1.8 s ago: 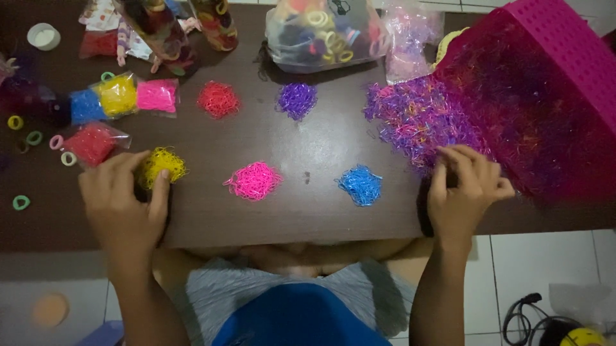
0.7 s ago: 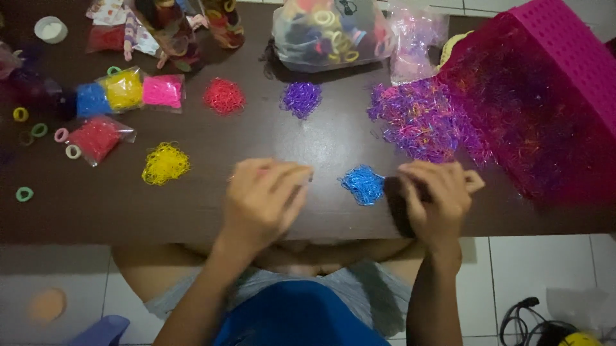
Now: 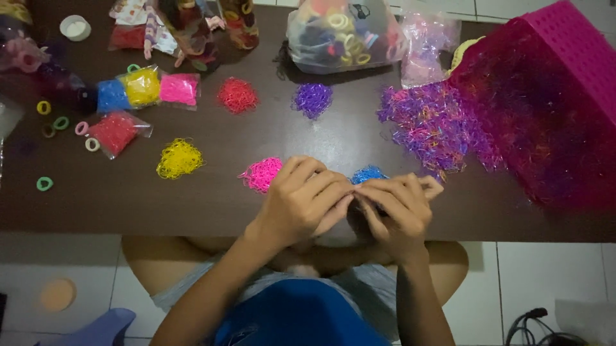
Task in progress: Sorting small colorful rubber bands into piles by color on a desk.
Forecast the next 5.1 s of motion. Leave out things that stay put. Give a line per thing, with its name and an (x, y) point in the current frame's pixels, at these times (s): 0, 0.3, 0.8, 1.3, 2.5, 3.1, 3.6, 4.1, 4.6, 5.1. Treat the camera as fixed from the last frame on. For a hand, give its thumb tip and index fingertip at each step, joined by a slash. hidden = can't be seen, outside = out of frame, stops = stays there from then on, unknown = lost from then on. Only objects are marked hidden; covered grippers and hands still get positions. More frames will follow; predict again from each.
red rubber band: (351, 191) (287, 136) (231, 85) hidden hidden hidden hidden hidden hidden hidden
purple rubber band: hidden hidden hidden hidden (348, 105) (321, 97) hidden hidden hidden hidden
left hand: (353, 187)/(347, 189) (282, 129)/(282, 136) (222, 87)/(227, 79) (217, 78)/(219, 71) (237, 96)/(237, 85) stops
right hand: (356, 188)/(354, 190) (358, 187)/(358, 185) (528, 252)/(542, 249) (487, 225)/(493, 216) (362, 106)/(359, 105) (344, 119)/(326, 99) (432, 133)/(423, 122) (432, 145)/(428, 132) (445, 158)/(448, 148) (430, 147)/(434, 137)

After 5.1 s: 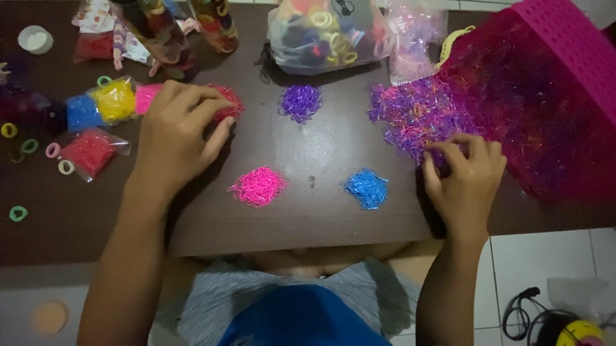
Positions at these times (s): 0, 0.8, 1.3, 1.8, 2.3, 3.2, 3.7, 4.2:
blue rubber band: hidden hidden hidden hidden hidden (418, 149) (383, 167) (345, 179)
right hand: (430, 155)/(434, 145) (411, 152)/(412, 145) (431, 145)/(433, 138) (409, 159)/(414, 147) (407, 155)/(410, 149) (418, 154)/(424, 150) (389, 169)/(386, 163) (348, 192)/(347, 174)

